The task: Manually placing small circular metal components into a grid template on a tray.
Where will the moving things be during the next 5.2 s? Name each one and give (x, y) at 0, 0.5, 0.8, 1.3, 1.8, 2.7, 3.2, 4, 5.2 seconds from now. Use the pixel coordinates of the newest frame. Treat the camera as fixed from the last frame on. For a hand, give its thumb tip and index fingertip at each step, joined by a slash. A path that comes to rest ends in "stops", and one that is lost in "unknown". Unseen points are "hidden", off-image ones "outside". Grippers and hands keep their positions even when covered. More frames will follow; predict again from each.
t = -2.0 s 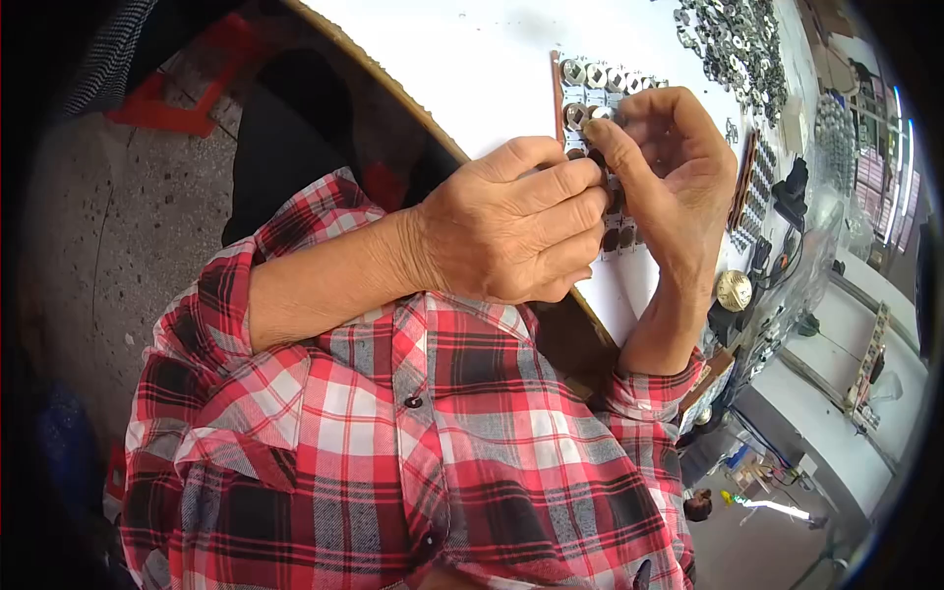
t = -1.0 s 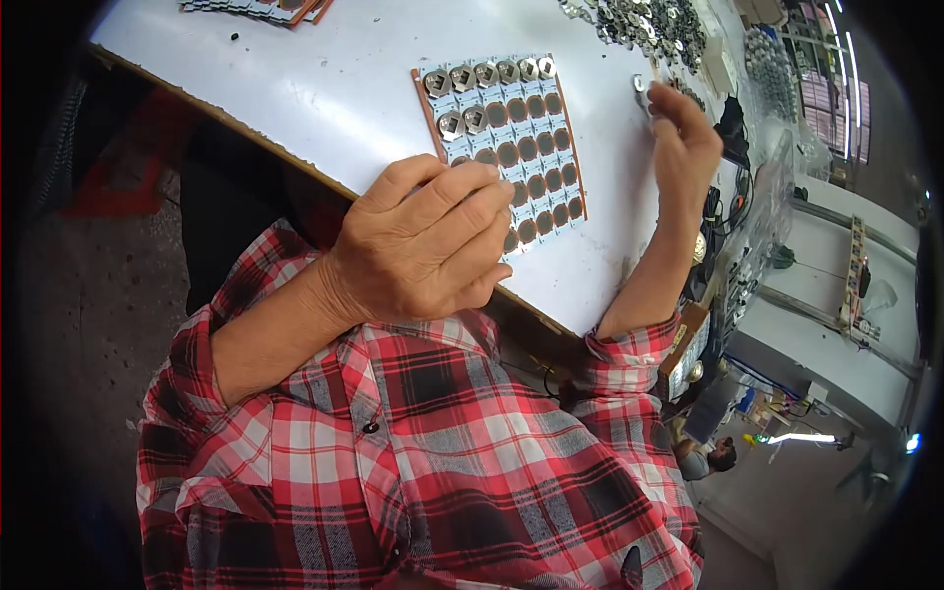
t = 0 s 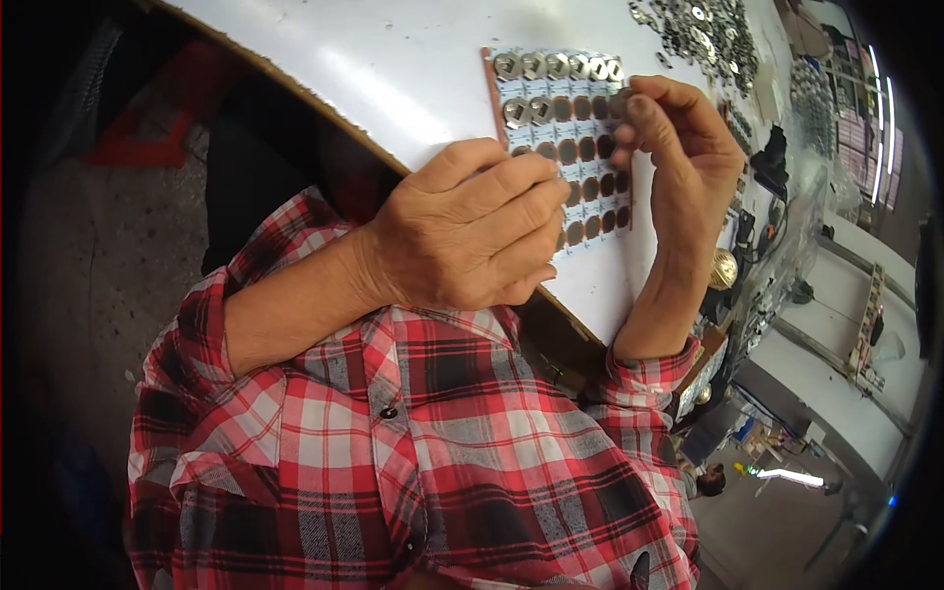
small round metal clip: (621, 105) (562, 111) stops
small round metal clip: hidden hidden hidden hidden (646, 85) (617, 106) (584, 108) (579, 102) (579, 102)
right hand: (634, 99)/(633, 79) (576, 113)/(578, 97) (574, 112)/(577, 96) (678, 82)/(679, 58) (670, 88)/(669, 74) (634, 105)/(624, 88) (596, 115)/(591, 93) (680, 86)/(679, 71) (669, 81)/(671, 86)

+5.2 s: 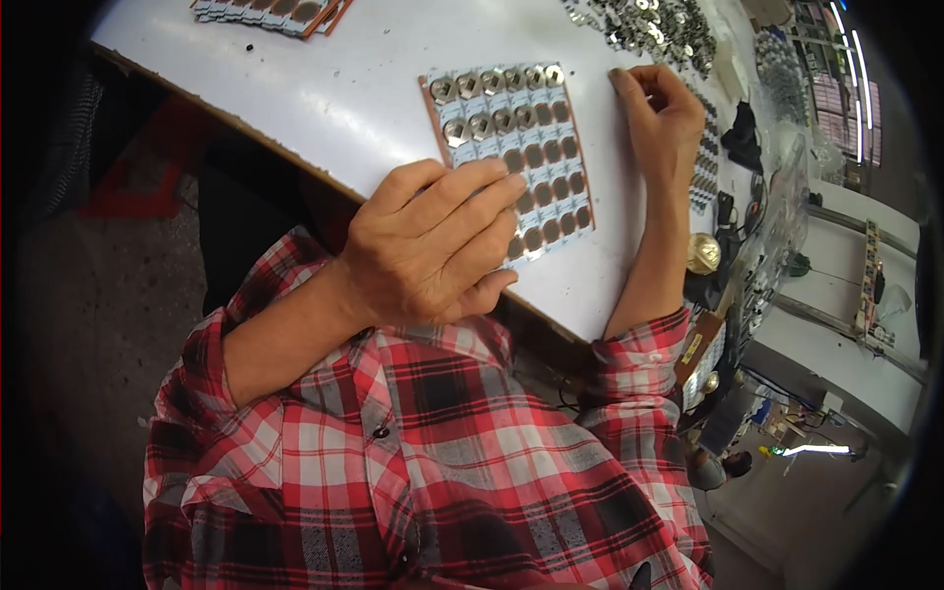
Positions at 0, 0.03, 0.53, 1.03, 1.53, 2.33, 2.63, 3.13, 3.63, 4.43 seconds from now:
light blue grid board with round pads: (510, 161) (510, 166) (505, 164) (510, 164) (511, 161) (491, 153) (483, 144) (486, 152) (476, 150) (477, 151)
small round metal clip: (615, 74) (615, 78) (615, 111) (542, 115) (535, 115) (516, 90) stops
small round metal clip: hidden hidden hidden hidden hidden hidden hidden (588, 94) (591, 86) (556, 95)
left hand: (506, 261)/(501, 222) (506, 262)/(502, 223) (500, 264)/(499, 224) (515, 278)/(512, 217) (521, 272)/(522, 204) (511, 278)/(503, 185) (503, 213)/(477, 130) (453, 180)/(461, 106) (453, 174)/(460, 102) (458, 176)/(488, 111)
right hand: (619, 79)/(622, 83) (619, 77)/(623, 83) (628, 107)/(619, 92) (566, 116)/(557, 104) (555, 125)/(552, 105) (586, 45)/(589, 21) (630, 91)/(627, 70) (634, 80)/(620, 88) (603, 93)/(597, 85) (562, 95)/(561, 73)

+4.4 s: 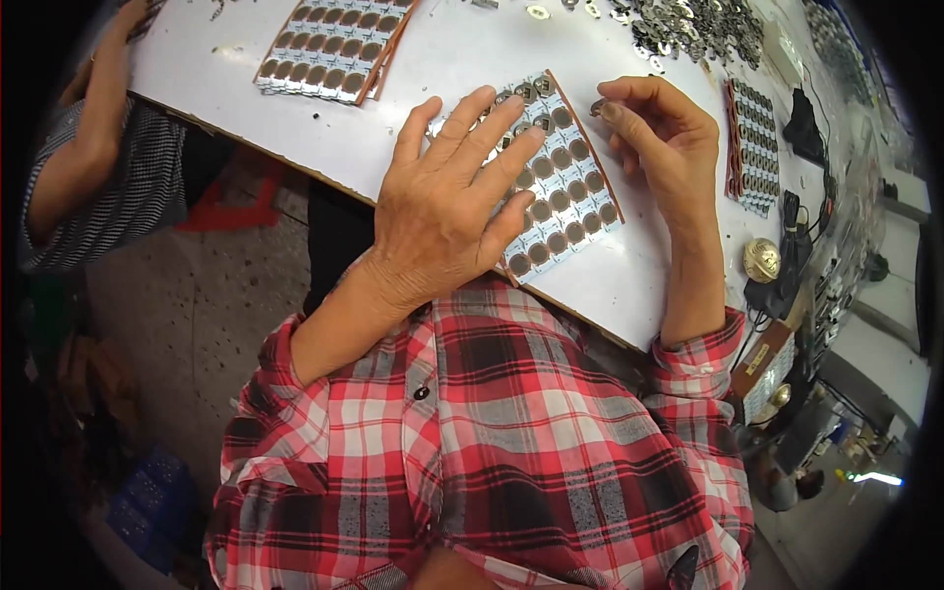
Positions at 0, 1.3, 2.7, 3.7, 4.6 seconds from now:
light blue grid board with round pads: (528, 173) (535, 168) (535, 154) (552, 157) (541, 158)
small round metal clip: (599, 109) (567, 126) (568, 107) stops
left hand: (515, 195)/(532, 137) (547, 254)/(544, 156) (493, 150)/(489, 106) (476, 158)/(490, 126) (474, 153)/(470, 128)
right hand: (602, 110)/(600, 87) (582, 131)/(573, 114) (539, 162)/(533, 137) (539, 165)/(533, 153) (657, 103)/(655, 68)

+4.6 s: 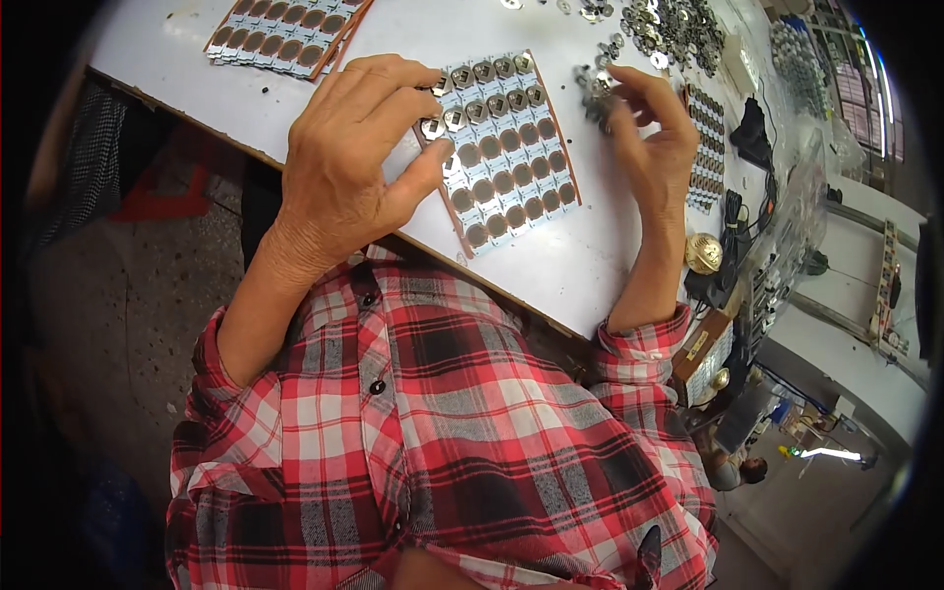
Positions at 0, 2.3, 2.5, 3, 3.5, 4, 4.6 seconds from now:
small round metal clip: hidden (555, 108) (508, 145) (463, 164) stops
left hand: (429, 138)/(428, 112) (439, 142)/(435, 114) (439, 145)/(430, 107) (461, 180)/(452, 99) (463, 177)/(452, 99) (440, 189)/(458, 116) (446, 183)/(458, 113)
right hand: (614, 101)/(617, 68) (570, 114)/(561, 88) (531, 141)/(520, 125) (501, 159)/(491, 151) (496, 154)/(493, 143) (516, 142)/(507, 132) (594, 98)/(602, 98)

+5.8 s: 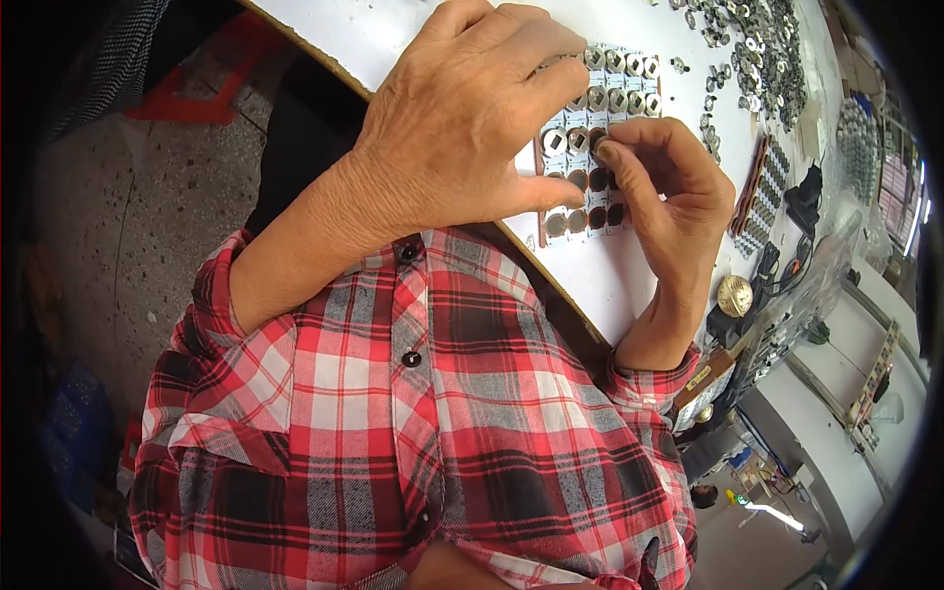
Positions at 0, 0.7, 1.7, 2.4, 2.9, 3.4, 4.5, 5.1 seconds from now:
small round metal clip: hidden hidden (680, 96) (660, 142) (618, 159) (653, 148) (668, 151) (613, 149)
left hand: (574, 182)/(577, 73) (549, 177)/(567, 94) (559, 175)/(570, 98) (564, 167)/(577, 87) (576, 166)/(577, 71) (576, 142)/(580, 72) (591, 160)/(628, 131) (545, 200)/(596, 112)
right hand: (604, 148)/(612, 132) (592, 168)/(594, 155) (684, 95)/(684, 83) (669, 135)/(650, 118) (631, 150)/(627, 126) (653, 150)/(653, 110) (665, 155)/(658, 125) (619, 151)/(619, 134)

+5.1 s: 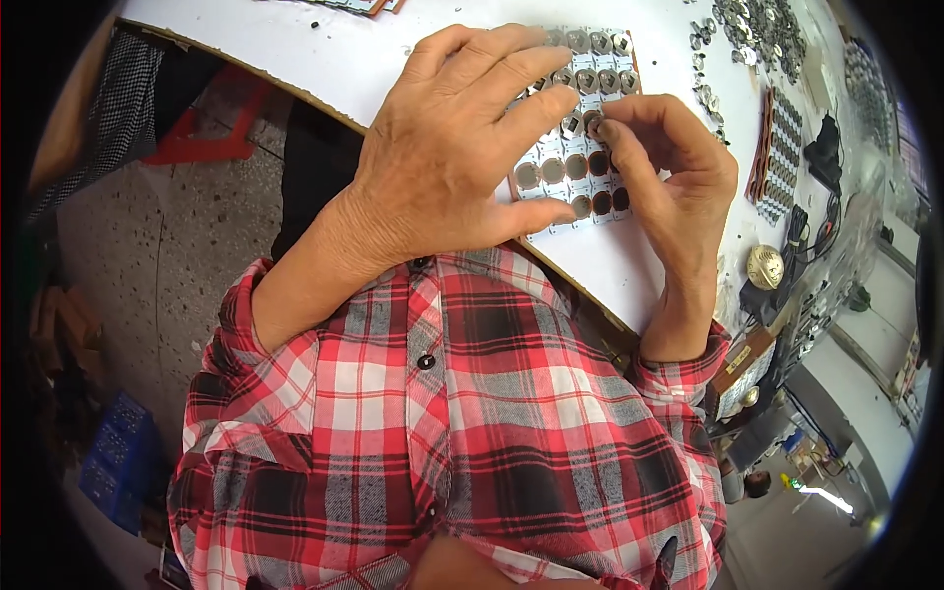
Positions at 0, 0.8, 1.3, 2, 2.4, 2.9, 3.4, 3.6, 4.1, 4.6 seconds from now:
light blue grid board with round pads: (577, 128) (560, 106) (564, 107) (556, 114) (556, 114) (556, 114) (556, 114) (563, 116) (562, 118) (570, 116)
small round metal clip: (596, 125) (577, 101) (577, 101) hidden hidden hidden hidden hidden hidden hidden
small round metal clip: hidden (674, 179) (691, 152) (632, 144) (636, 134) (613, 137) (630, 111) (608, 103) (604, 105) (596, 103)
left hand: (541, 190)/(571, 91) (543, 171)/(562, 64) (534, 154)/(557, 68) (605, 142)/(623, 123) (615, 155)/(629, 114) (597, 135)/(591, 132) (575, 174)/(608, 86) (561, 190)/(599, 84) (563, 206)/(598, 89) (563, 206)/(591, 90)
right hand: (609, 128)/(606, 111) (699, 180)/(702, 165) (698, 152)/(697, 142) (650, 156)/(646, 136) (672, 175)/(652, 128) (629, 147)/(630, 96) (644, 110)/(637, 87) (629, 105)/(626, 85) (621, 108)/(619, 99) (632, 108)/(627, 94)

